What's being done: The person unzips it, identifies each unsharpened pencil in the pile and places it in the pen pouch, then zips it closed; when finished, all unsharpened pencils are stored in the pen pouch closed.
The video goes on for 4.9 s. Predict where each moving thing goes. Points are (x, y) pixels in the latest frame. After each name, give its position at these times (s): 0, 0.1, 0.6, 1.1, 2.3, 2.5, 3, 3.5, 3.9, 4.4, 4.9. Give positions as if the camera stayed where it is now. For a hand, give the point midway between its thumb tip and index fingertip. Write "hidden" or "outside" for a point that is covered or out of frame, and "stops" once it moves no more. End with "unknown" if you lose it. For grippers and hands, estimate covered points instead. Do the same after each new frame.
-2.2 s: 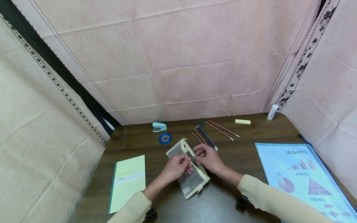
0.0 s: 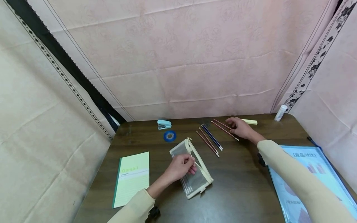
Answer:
red unsharpened pencil: (229, 128) (229, 128) (228, 127) (230, 127) (230, 128) (230, 129) (220, 134) (212, 140) (205, 149) (199, 152) (196, 156)
right hand: (227, 126) (226, 126) (226, 127) (227, 126) (227, 127) (225, 126) (217, 131) (210, 138) (202, 147) (199, 154) (197, 158)

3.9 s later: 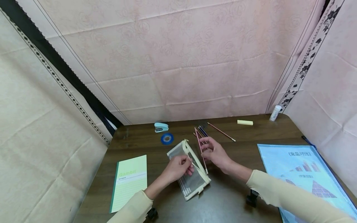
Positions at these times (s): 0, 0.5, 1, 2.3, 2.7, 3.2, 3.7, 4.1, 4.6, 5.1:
red unsharpened pencil: (201, 150) (195, 153) (193, 157) hidden hidden hidden hidden hidden hidden hidden
left hand: (191, 164) (191, 164) (191, 163) (192, 165) (192, 165) (193, 166) (188, 151) (183, 138) stops
right hand: (199, 148) (196, 155) (194, 160) (190, 140) (188, 138) (188, 138) (188, 137) (188, 138) (187, 138) (186, 139)

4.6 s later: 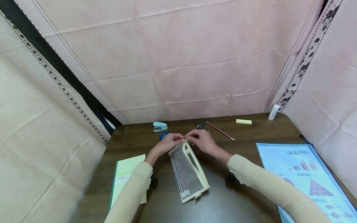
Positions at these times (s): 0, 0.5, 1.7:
mesh pen pouch with cream zipper: (189, 172) (189, 172) (184, 166)
left hand: (184, 141) (182, 139) (175, 135)
right hand: (185, 137) (185, 138) (191, 154)

